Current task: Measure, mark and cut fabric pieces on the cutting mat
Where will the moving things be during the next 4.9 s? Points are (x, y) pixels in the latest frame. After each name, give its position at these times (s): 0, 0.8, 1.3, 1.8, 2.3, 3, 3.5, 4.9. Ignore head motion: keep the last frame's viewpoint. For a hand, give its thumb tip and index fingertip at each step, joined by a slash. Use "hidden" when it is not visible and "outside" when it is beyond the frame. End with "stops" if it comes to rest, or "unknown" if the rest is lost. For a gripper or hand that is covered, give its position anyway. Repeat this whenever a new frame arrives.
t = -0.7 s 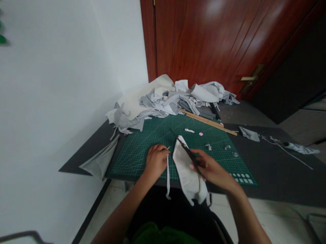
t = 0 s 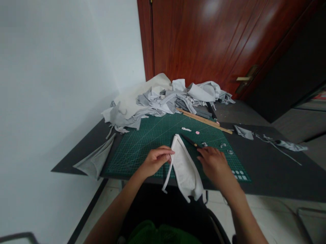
black tailor's scissors: (199, 148) (202, 151) (200, 146) (217, 145) (209, 139) stops
white fabric panel: (186, 169) (184, 169) (171, 151) (167, 152) (166, 151) (167, 149) (167, 147) (163, 151)
thin white fabric strip: (169, 173) (226, 134) (240, 141) stops
wide wooden ruler: (205, 121) (205, 121) (205, 121) (205, 121) (205, 121) (198, 122) (194, 124) (170, 153)
left hand: (171, 155)/(175, 155) (176, 162)/(175, 156) (165, 152)/(163, 148) (173, 156)/(172, 157) (170, 157)/(173, 153) (180, 164)/(179, 155) (185, 170)/(179, 150) (171, 154)/(170, 153)
right hand: (199, 159)/(194, 153) (245, 139)/(246, 140) (199, 153)/(193, 147) (222, 149)/(216, 148) (215, 120)/(212, 121) (204, 128)/(206, 128) (194, 125)/(192, 124) (194, 124)/(194, 120)

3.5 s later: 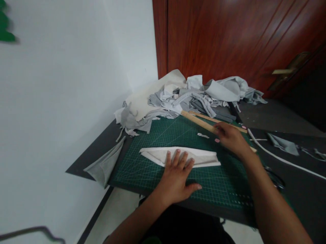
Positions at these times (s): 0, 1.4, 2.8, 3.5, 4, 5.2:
white fabric panel: (180, 157) (176, 162) (170, 162) (176, 156) (173, 158) (171, 161)
wide wooden ruler: (214, 130) (184, 164) (176, 166) (177, 161) stops
narrow wooden ruler: (216, 121) (218, 121) (175, 138) (182, 140) (178, 154) (179, 152)
left hand: (202, 189)/(195, 162) (185, 165)/(183, 163) (188, 169)/(186, 166) (191, 171)/(188, 157) (189, 169)/(184, 170) (186, 166)/(182, 161)
right hand: (215, 132)/(212, 130) (214, 130)/(213, 124) (184, 148)/(188, 146) (190, 149)/(193, 150) (189, 165)/(192, 161) (189, 157)/(186, 156)

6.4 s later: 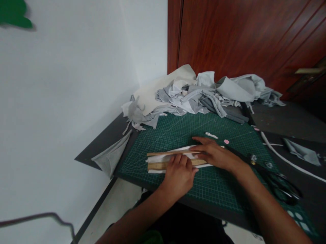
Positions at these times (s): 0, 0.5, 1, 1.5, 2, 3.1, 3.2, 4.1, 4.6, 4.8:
white fabric panel: (178, 159) (179, 159) (179, 160) (181, 157) (182, 149) (181, 148) (181, 149) (186, 154) stops
wide wooden ruler: (182, 163) (183, 164) (183, 164) (185, 161) (184, 154) (183, 156) (184, 156) (186, 162) (186, 164) (186, 164)
narrow wooden ruler: (185, 151) (189, 153) (190, 153) (192, 149) (195, 144) (187, 146) (188, 146) (189, 149) (190, 147) (191, 147)
left hand: (196, 168)/(191, 165) (201, 174)/(190, 168) (202, 176)/(191, 171) (195, 168)/(190, 162) (180, 157)/(179, 157) (182, 159)/(188, 155) (181, 160)/(188, 156) (189, 162)/(188, 164) (190, 167)/(193, 168) (189, 166)/(192, 167)
right hand: (198, 154)/(190, 150) (202, 153)/(194, 154) (201, 153)/(190, 154) (199, 149)/(194, 151) (202, 148)/(196, 148) (194, 150)/(187, 144) (194, 149)/(188, 144) (194, 151)/(191, 153) (193, 150)/(184, 147) (191, 149)/(184, 146)

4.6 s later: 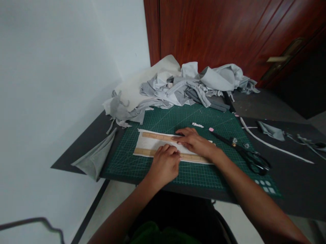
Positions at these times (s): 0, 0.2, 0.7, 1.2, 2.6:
right hand: (180, 142)/(172, 140) (179, 141)/(171, 139) (180, 141)/(172, 140) (185, 142)/(180, 140) (180, 140)/(177, 140)

